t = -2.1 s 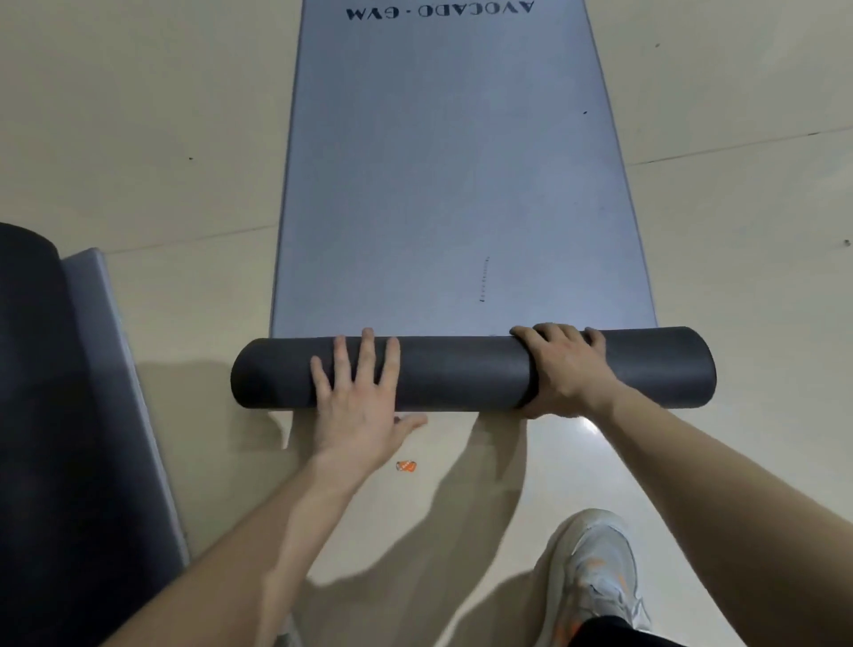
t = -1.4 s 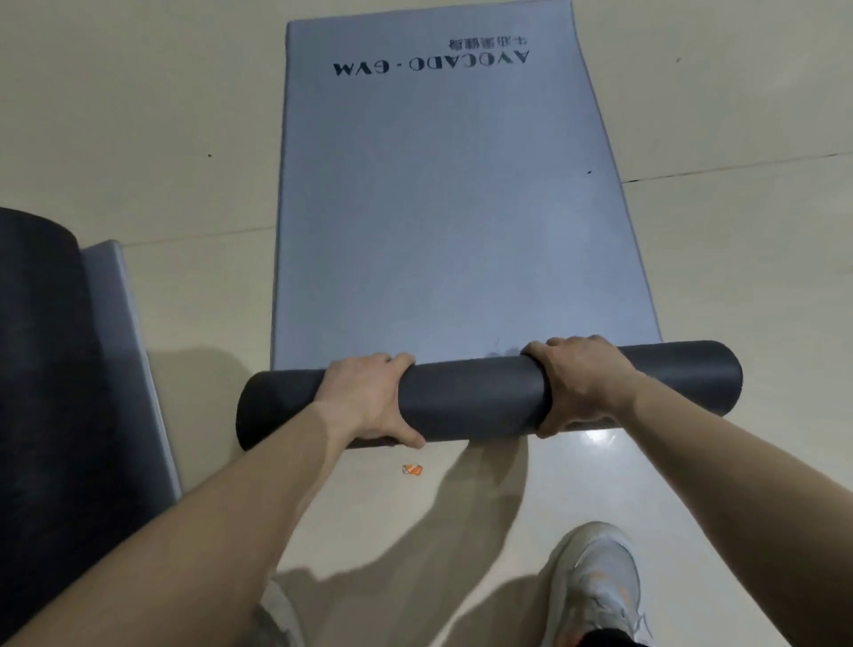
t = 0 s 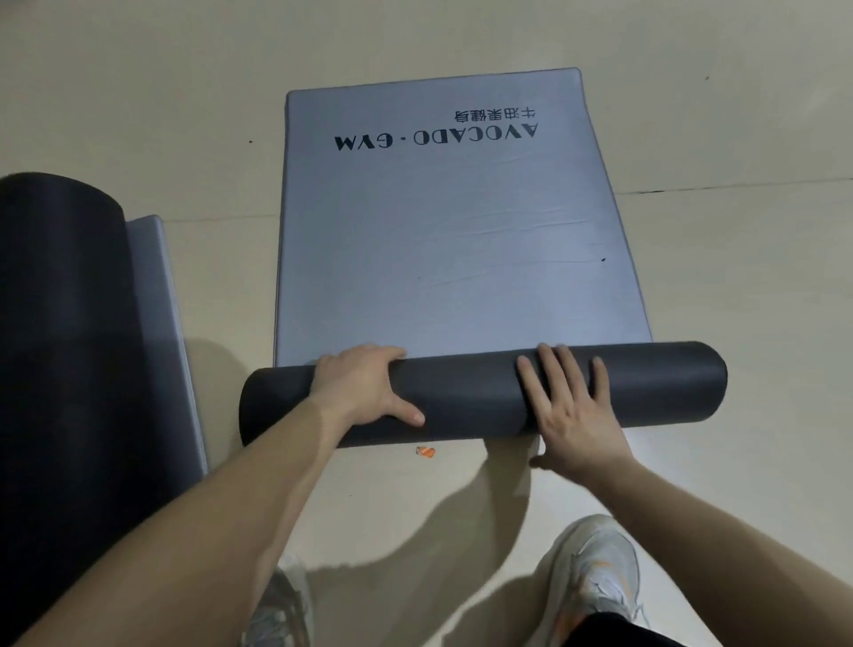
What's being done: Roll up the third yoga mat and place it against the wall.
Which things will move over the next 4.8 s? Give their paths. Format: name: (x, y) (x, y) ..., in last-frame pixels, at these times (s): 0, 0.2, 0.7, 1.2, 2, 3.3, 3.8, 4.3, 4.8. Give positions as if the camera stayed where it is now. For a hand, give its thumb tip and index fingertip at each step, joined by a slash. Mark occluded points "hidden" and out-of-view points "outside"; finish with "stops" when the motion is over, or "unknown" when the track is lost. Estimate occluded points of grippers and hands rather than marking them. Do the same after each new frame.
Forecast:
black and grey yoga mat: (477, 380) (472, 351) (471, 371) (463, 363) (466, 402) (458, 358) (459, 327) (457, 329) (453, 324)
left hand: (427, 412)/(403, 351) (432, 424)/(394, 323) (419, 423)/(409, 343) (423, 431)/(393, 339) (407, 454)/(412, 369) (403, 394)/(353, 311) (322, 296)/(230, 279) (289, 293)/(233, 308) (325, 301)/(210, 290)
right hand: (535, 479)/(531, 360) (517, 405)/(515, 297) (520, 412)/(509, 344) (501, 415)/(489, 301) (510, 501)/(502, 377) (480, 409)/(483, 309) (553, 320)/(629, 280) (621, 306)/(685, 328) (618, 307)/(672, 342)

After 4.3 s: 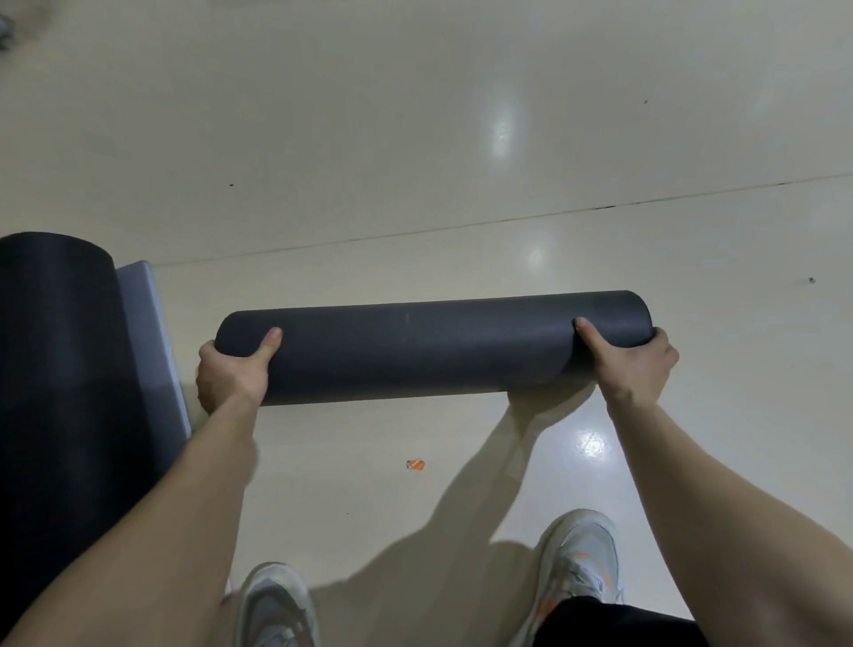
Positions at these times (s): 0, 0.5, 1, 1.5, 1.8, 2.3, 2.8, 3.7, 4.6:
black and grey yoga mat: (435, 348) (431, 345) (451, 342) (367, 396) (363, 406) (352, 394) (427, 281) outside outside
left hand: (277, 328)/(225, 345) (311, 332)/(203, 330) (310, 332)/(206, 333) (326, 361)/(265, 381) (314, 371)/(278, 379) (296, 359)/(281, 368) (431, 167)/(398, 188) unknown
right hand: (577, 317)/(638, 331) (575, 318)/(627, 344) (453, 381)/(453, 297) (348, 406)/(382, 381) (331, 404)/(344, 405) (319, 385)/(329, 404) (451, 209)/(445, 242) unknown

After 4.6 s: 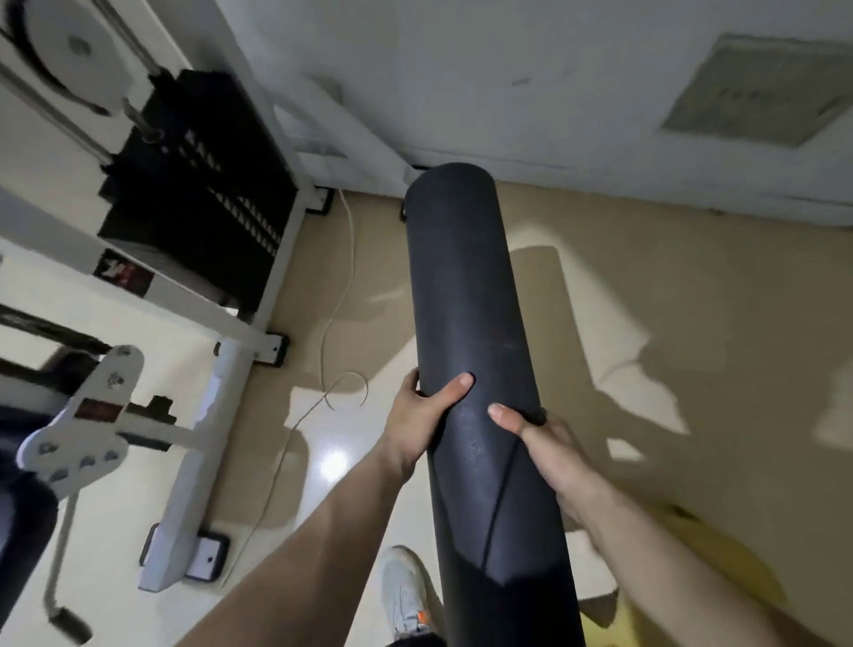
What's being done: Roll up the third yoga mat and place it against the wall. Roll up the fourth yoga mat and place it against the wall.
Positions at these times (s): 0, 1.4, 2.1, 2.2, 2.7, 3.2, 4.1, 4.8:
black and grey yoga mat: (482, 407) (446, 280) (438, 254) (429, 259) stops
left hand: (477, 380)/(449, 369) (432, 233)/(427, 239) (444, 250)/(430, 247) (465, 243)/(447, 231) (639, 367)/(628, 322) outside outside outside
right hand: (487, 409)/(492, 408) (436, 248)/(444, 258) (479, 221)/(497, 229) (502, 228)/(523, 227) (726, 399)/(758, 392) outside outside outside

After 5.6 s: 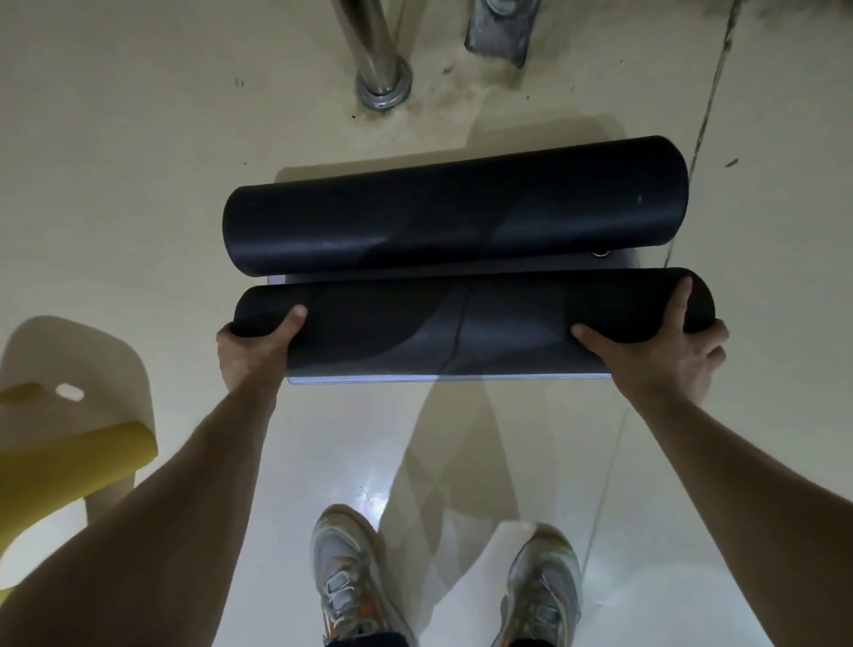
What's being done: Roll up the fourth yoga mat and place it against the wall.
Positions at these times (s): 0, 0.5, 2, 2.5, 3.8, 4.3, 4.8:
black and grey yoga mat: (473, 324) (475, 323) outside outside outside outside outside
left hand: (303, 311)/(251, 324) (314, 316)/(245, 317) outside unknown
right hand: (573, 330)/(687, 284) (465, 371)/(448, 261) outside outside outside outside outside

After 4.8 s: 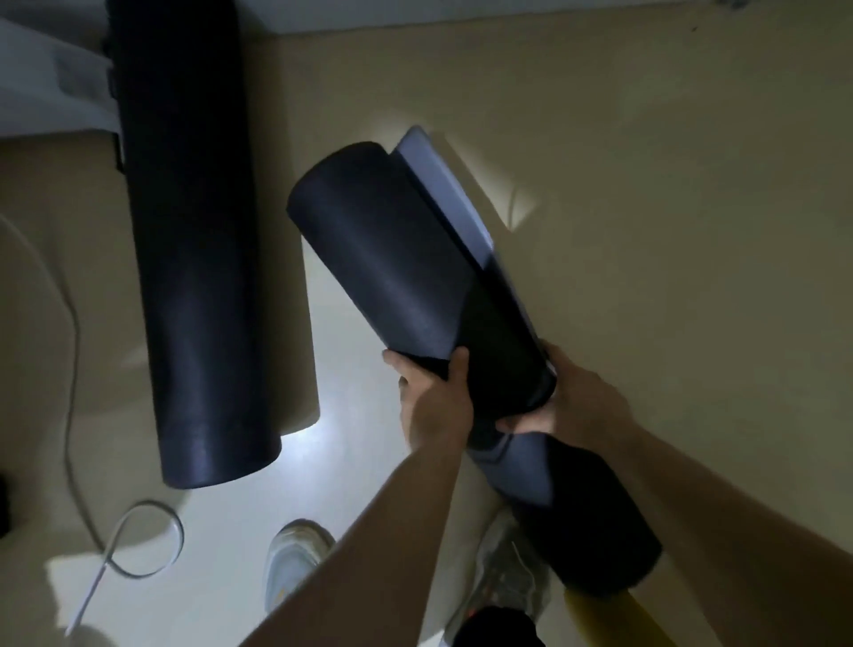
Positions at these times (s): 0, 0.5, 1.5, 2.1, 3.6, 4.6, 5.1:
black and grey yoga mat: (477, 374) (371, 274) (314, 244) stops
left hand: (465, 351)/(394, 351) (382, 290)/(301, 229) (288, 357)/(269, 281) unknown
right hand: (488, 427)/(530, 340) (358, 326)/(404, 282) (471, 351)/(513, 293) unknown

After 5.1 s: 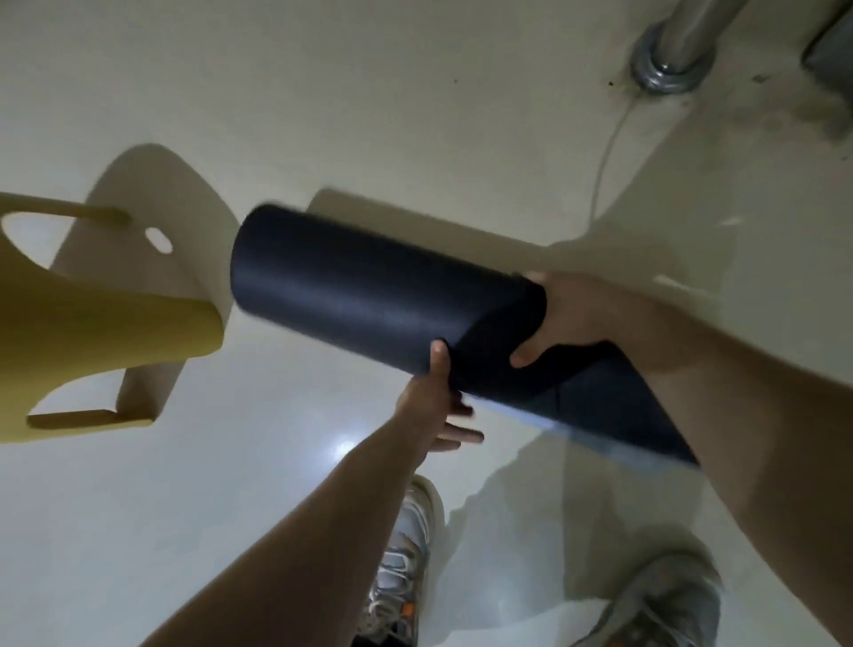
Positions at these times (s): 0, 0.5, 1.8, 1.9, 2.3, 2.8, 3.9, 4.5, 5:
black and grey yoga mat: (486, 334) (474, 314) (443, 354) (437, 350) (468, 335) (271, 301) outside outside outside
left hand: (457, 338)/(471, 388) (443, 357)/(389, 295) (311, 403)/(248, 427) (329, 418)/(244, 437) (418, 341)/(381, 327) (281, 324)/(262, 301) outside outside outside
right hand: (510, 370)/(503, 297) (494, 381)/(580, 353) (601, 243)/(744, 186) (591, 240)/(738, 183) (487, 347)/(551, 374) (306, 300)/(401, 297) outside outside outside

